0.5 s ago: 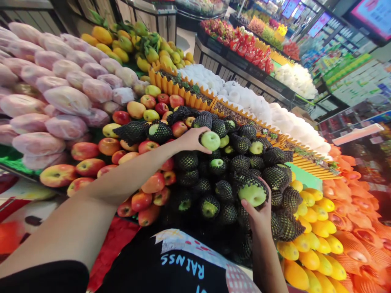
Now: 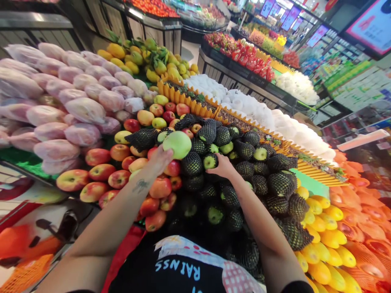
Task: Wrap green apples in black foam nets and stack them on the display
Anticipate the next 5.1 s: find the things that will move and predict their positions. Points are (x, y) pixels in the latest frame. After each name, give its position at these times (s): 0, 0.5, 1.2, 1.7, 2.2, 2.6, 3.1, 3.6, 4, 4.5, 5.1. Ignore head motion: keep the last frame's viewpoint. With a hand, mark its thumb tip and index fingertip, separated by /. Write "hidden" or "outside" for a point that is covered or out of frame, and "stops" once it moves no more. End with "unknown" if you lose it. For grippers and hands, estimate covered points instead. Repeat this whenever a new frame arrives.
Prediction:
bare green apple: (177, 145) (141, 179) stops
green apple: hidden (221, 181) (212, 191) (213, 185) (213, 185) (213, 185) hidden hidden hidden (216, 216) (207, 214)
black foam net: (199, 146) (199, 146) (204, 141) (213, 220) (219, 248) (215, 231) (210, 189) (208, 190) (206, 189) (227, 211) (214, 210)
left hand: (172, 150)/(179, 141) (208, 184)/(213, 165) (191, 143)/(193, 137) (210, 200)/(214, 207) (213, 252)/(203, 244) (202, 213)/(198, 208) (204, 186)/(201, 190) (202, 187)/(201, 190) (200, 189)/(199, 191) (212, 203)/(215, 201) (213, 223)/(213, 204)
right hand: (208, 173)/(213, 155) (211, 188)/(221, 172) (209, 198)/(210, 181) (219, 220)/(224, 213) (230, 237)/(233, 229) (240, 239)/(230, 232) (215, 175)/(217, 179) (208, 206)/(208, 177) (206, 191)/(212, 178) (217, 223)/(228, 202) (224, 228)/(225, 221)

